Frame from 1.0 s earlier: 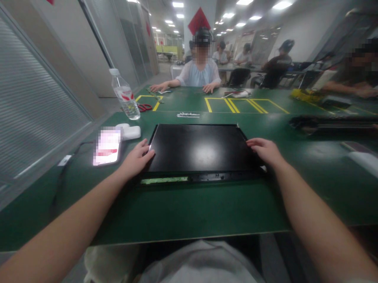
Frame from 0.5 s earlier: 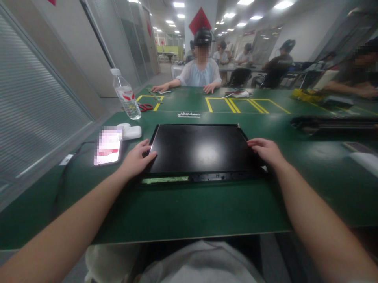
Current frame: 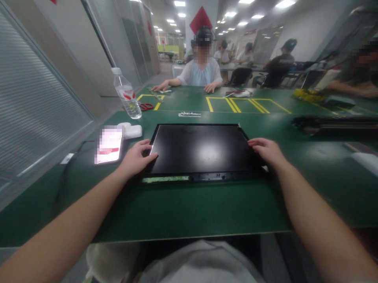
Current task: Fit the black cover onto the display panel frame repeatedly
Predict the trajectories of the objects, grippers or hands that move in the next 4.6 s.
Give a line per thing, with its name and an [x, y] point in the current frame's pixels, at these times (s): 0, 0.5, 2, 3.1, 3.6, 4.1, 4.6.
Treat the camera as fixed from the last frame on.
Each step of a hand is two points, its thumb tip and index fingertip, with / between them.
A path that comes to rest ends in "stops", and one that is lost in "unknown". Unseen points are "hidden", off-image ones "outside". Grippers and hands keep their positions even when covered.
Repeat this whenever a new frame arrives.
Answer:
left hand: [158, 154]/[155, 151] [159, 154]/[156, 152] [158, 155]/[154, 152] [166, 171]/[168, 156] [158, 174]/[166, 160] [159, 174]/[166, 163] [160, 174]/[165, 167]

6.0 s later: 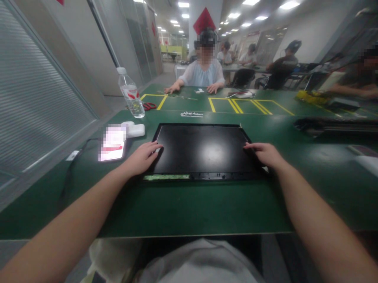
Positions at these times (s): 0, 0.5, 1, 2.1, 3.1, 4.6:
left hand: [161, 152]/[164, 148] [159, 153]/[157, 143] [157, 152]/[152, 143] [157, 152]/[151, 144] [151, 149]/[156, 146] [160, 144]/[157, 138]
right hand: [248, 152]/[244, 149] [257, 149]/[250, 144] [252, 152]/[248, 145] [268, 176]/[250, 152] [253, 151]/[248, 144] [254, 152]/[248, 143]

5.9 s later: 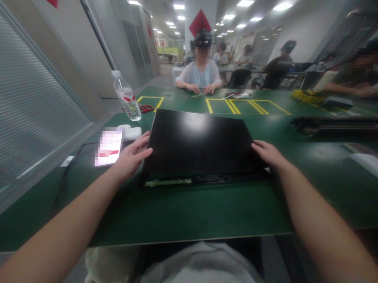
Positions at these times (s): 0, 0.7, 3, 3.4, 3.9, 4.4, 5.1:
flat black rectangular cover: [200, 143] [210, 136] [240, 124] [222, 126] [232, 124] [223, 124] [211, 139]
left hand: [155, 150]/[157, 137] [151, 144]/[155, 133] [151, 144]/[150, 136] [143, 141]/[143, 134] [141, 138]/[144, 135] [140, 138]/[144, 136] [153, 148]/[157, 142]
right hand: [250, 145]/[248, 144] [268, 135]/[258, 132] [271, 137]/[275, 131] [266, 136]/[266, 128] [269, 135]/[271, 127] [274, 135]/[273, 128] [266, 138]/[262, 132]

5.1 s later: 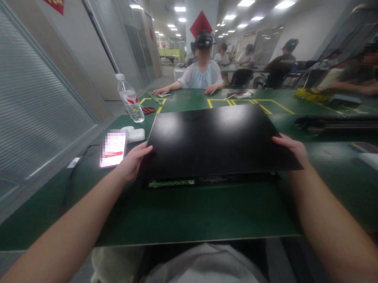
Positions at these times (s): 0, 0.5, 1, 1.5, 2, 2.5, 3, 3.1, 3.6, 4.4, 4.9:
flat black rectangular cover: [214, 140] [196, 143] [193, 144] [199, 147] [201, 149] [203, 150] [203, 150] [203, 151] [202, 149] stops
left hand: [156, 149]/[160, 143] [146, 143]/[148, 140] [148, 144]/[150, 139] [158, 150]/[157, 147] [161, 153]/[160, 147] [165, 155]/[164, 148] [166, 154]/[165, 149] [166, 154]/[165, 148] [161, 157]/[162, 145] stops
right hand: [270, 138]/[266, 132] [257, 145]/[250, 139] [256, 143]/[254, 138] [260, 142]/[261, 137] [259, 143]/[258, 139] [261, 143]/[261, 141] [257, 145]/[257, 144] [257, 146]/[256, 145] [255, 147]/[254, 146] stops

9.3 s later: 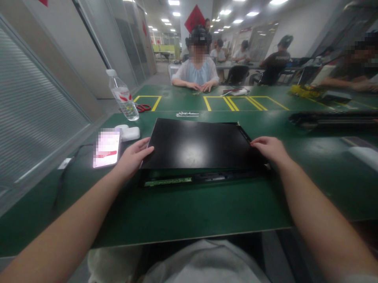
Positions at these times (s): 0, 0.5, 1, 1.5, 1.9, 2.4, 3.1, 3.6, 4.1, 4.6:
left hand: [155, 150]/[156, 138] [157, 152]/[154, 143] [160, 153]/[157, 149] [160, 156]/[155, 151] [160, 157]/[155, 152] [161, 159]/[156, 153] [160, 160]/[156, 153] [161, 158]/[158, 147] [162, 174]/[166, 163] [160, 175]/[166, 165]

